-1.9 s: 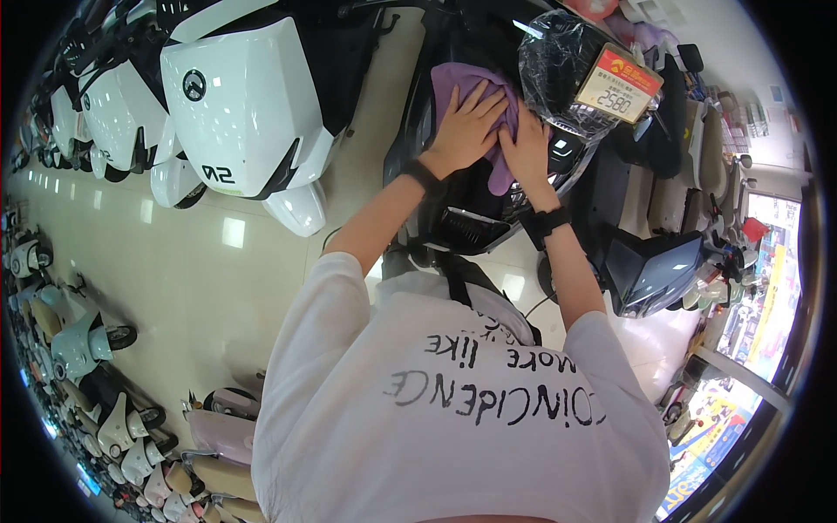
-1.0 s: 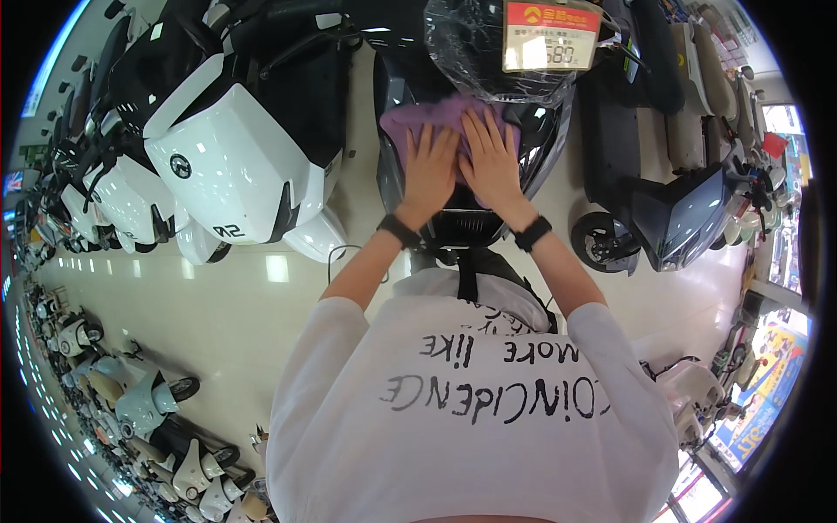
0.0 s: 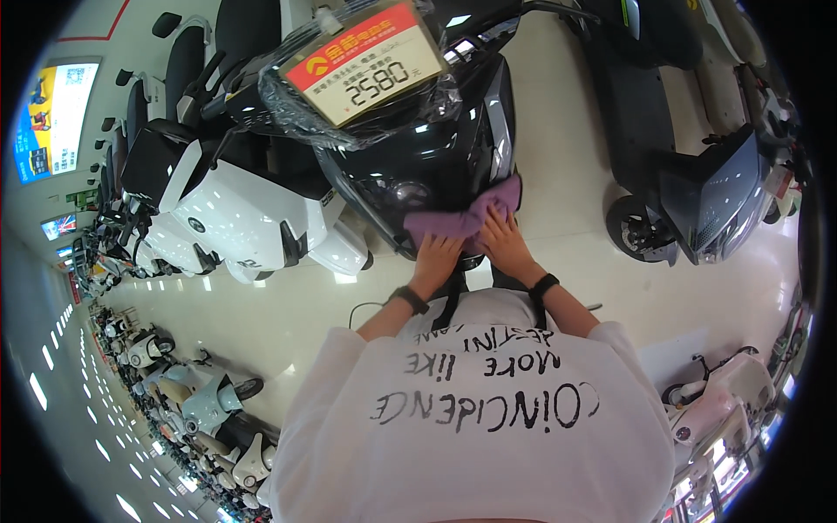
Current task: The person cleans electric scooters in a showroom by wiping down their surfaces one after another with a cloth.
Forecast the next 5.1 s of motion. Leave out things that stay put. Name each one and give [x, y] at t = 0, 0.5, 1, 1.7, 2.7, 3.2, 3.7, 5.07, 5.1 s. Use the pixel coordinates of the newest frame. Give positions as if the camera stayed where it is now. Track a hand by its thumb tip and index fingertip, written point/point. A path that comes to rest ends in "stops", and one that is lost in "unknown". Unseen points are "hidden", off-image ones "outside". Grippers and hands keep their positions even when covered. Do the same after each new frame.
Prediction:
purple cleaning cloth: [466, 220] [441, 144] [469, 227] [426, 282] [365, 265] [297, 243] [281, 228] [263, 172] [269, 177]
left hand: [458, 251]/[459, 229] [467, 180]/[441, 150] [463, 262]/[467, 245] [437, 300]/[421, 279] [344, 295]/[346, 292] [286, 267]/[282, 261] [264, 224]/[262, 219] [280, 195]/[261, 181] [286, 198]/[268, 182]
right hand: [478, 240]/[479, 213] [451, 161]/[441, 132] [488, 235]/[477, 225] [435, 311]/[427, 307] [380, 258]/[380, 249] [326, 240]/[324, 231] [305, 213]/[306, 205] [276, 190]/[268, 167] [283, 192]/[279, 169]

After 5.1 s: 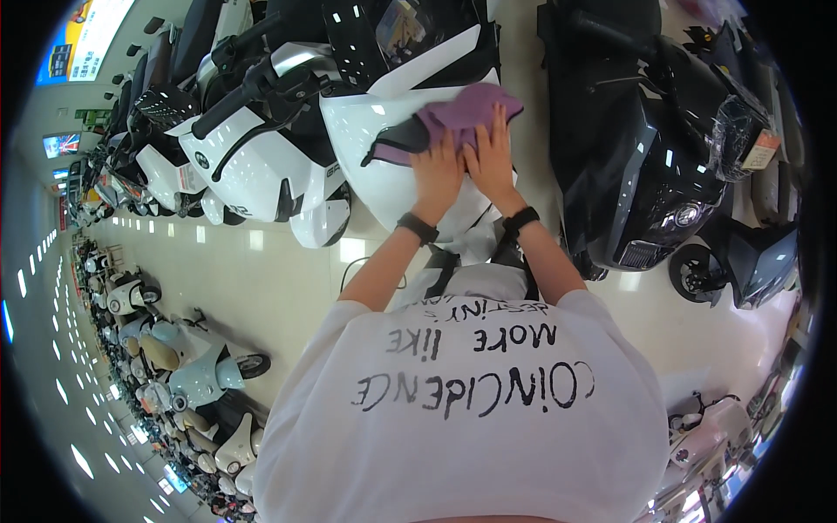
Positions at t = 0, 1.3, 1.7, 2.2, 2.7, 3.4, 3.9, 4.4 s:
purple cleaning cloth: [449, 124] [397, 121] [415, 179] [466, 165] [451, 243] [439, 268] [335, 229] [266, 149]
left hand: [458, 157]/[443, 129] [418, 162]/[393, 141] [433, 215]/[416, 198] [475, 195]/[474, 177] [442, 252]/[445, 240] [418, 266]/[422, 260] [323, 247]/[320, 240] [283, 180]/[263, 166]
right hand: [465, 149]/[475, 121] [401, 148]/[382, 124] [420, 208]/[401, 188] [496, 185]/[497, 163] [465, 244]/[461, 232] [436, 257]/[436, 250] [350, 229]/[343, 220] [285, 164]/[276, 143]

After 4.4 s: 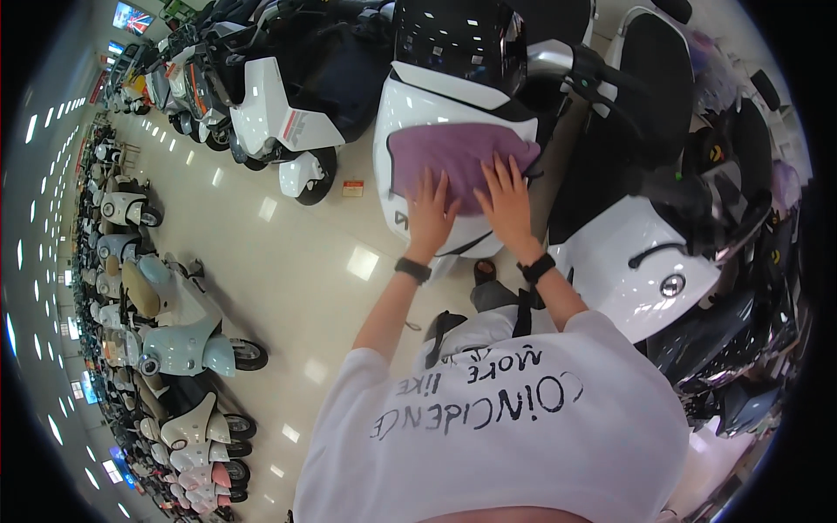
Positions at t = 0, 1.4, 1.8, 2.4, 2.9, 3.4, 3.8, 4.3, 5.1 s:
purple cleaning cloth: [460, 161] [480, 129] [463, 135] [450, 143] [462, 196] [464, 128] [449, 165] [461, 191] [485, 185]
left hand: [455, 204]/[441, 175] [465, 154]/[462, 127] [443, 153]/[438, 132] [424, 159]/[418, 136] [445, 222]/[441, 206] [443, 163]/[442, 144] [428, 193]/[421, 166] [455, 227]/[454, 193] [476, 217]/[487, 188]
right hand: [481, 193]/[486, 165] [459, 169]/[484, 134] [442, 169]/[460, 138] [429, 176]/[440, 146] [443, 227]/[454, 206] [434, 161]/[438, 135] [428, 199]/[432, 178] [474, 213]/[491, 202] [490, 191]/[520, 174]

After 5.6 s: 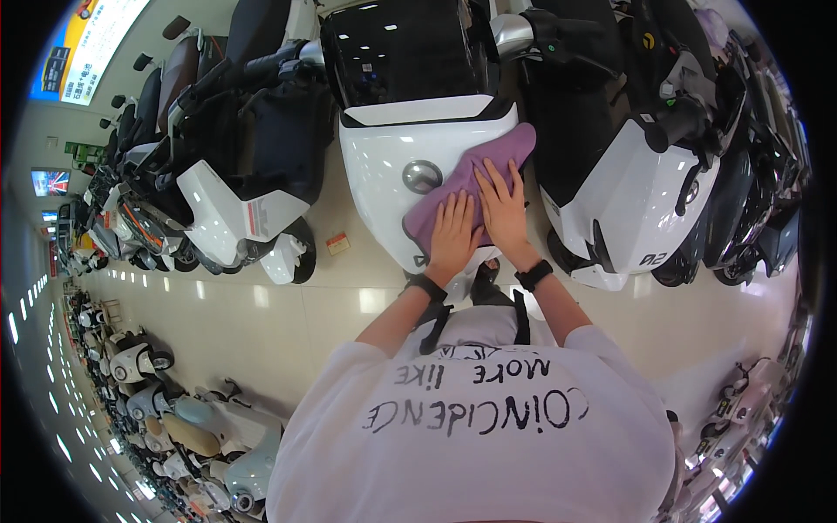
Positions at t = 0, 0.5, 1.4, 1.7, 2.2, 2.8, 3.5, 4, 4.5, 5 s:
purple cleaning cloth: [471, 188] [475, 183] [489, 228] [459, 185] [421, 208] [459, 166] [478, 240] [465, 272] [375, 331] [330, 302]
left hand: [482, 227]/[470, 195] [492, 220]/[483, 186] [469, 272]/[481, 251] [438, 239]/[427, 212] [418, 251]/[407, 233] [435, 198]/[417, 172] [447, 268]/[452, 257] [433, 293]/[436, 285] [360, 351]/[355, 342] [318, 327]/[312, 321]
right hand: [486, 192]/[478, 169] [489, 180]/[496, 150] [491, 240]/[501, 214] [437, 209]/[433, 179] [406, 240]/[390, 221] [441, 199]/[448, 162] [472, 262]/[503, 228] [470, 290]/[485, 265] [395, 325]/[393, 318] [343, 284]/[343, 283]

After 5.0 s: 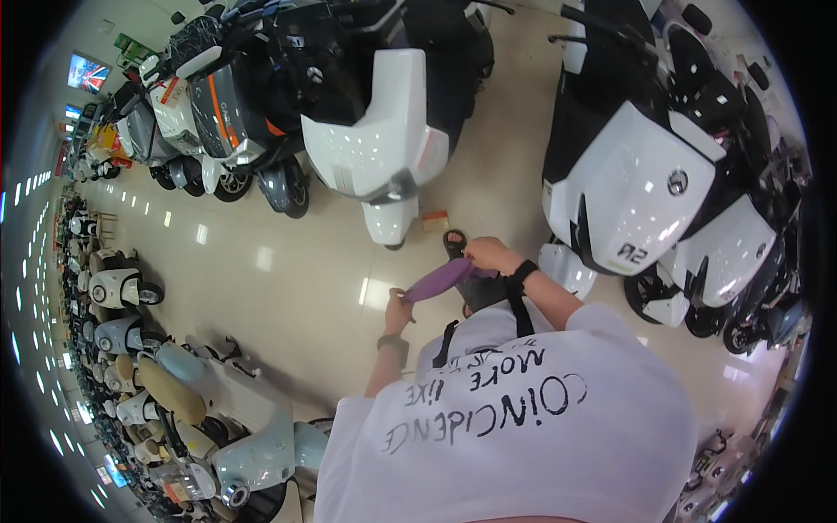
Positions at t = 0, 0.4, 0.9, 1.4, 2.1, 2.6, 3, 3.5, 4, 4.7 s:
purple cleaning cloth: [441, 278] [402, 207] [356, 138] [372, 92] [375, 67] [355, 61] [371, 77] [373, 129] [359, 101] [359, 117]
left hand: [410, 304]/[402, 295] [345, 223]/[341, 216] [320, 132]/[319, 123] [360, 92]/[360, 82] [361, 64]/[359, 54] [339, 63]/[338, 56] [364, 84]/[359, 77] [359, 134]/[353, 125] [350, 105]/[345, 95] [341, 118]/[337, 111]
right hand: [471, 262]/[468, 261] [446, 201]/[451, 195] [387, 142]/[392, 136] [373, 92]/[379, 78] [364, 43]/[373, 39] [342, 44]/[348, 35] [364, 68]/[368, 57] [354, 128]/[352, 114] [350, 96]/[354, 88] [340, 107]/[342, 102]

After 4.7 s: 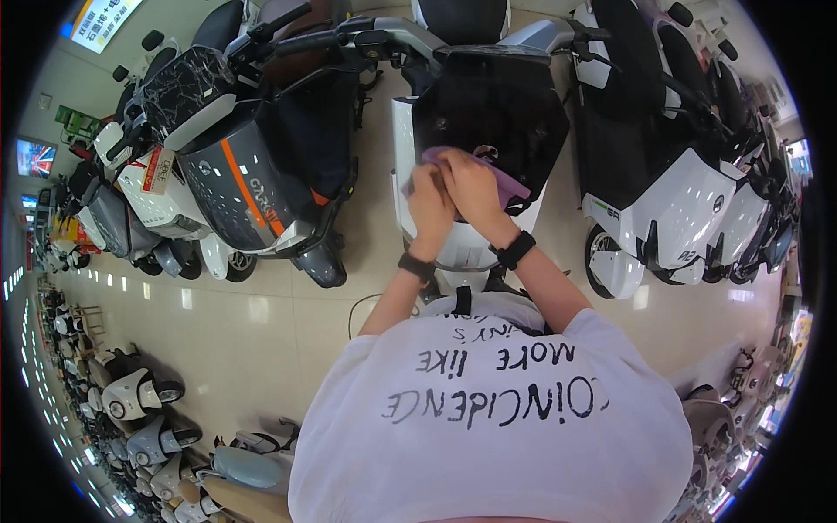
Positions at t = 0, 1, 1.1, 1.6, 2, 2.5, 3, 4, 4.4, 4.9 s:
purple cleaning cloth: [471, 178] [462, 187] [466, 177] [477, 210] [482, 165] [499, 177] [494, 222] [474, 245] [472, 231] [459, 236]
left hand: [442, 179]/[437, 170] [466, 200]/[464, 193] [471, 190]/[470, 182] [484, 199]/[481, 192] [490, 163]/[488, 152] [489, 163]/[485, 156] [465, 229]/[462, 214] [433, 243]/[426, 232] [387, 193]/[381, 187] [394, 210]/[380, 202]
right hand: [443, 166]/[442, 159] [491, 190]/[492, 181] [503, 181]/[504, 172] [498, 206]/[503, 201] [506, 181]/[515, 160] [506, 183]/[509, 159] [483, 249]/[471, 222] [514, 243]/[512, 234] [533, 201]/[531, 195] [503, 228]/[516, 219]

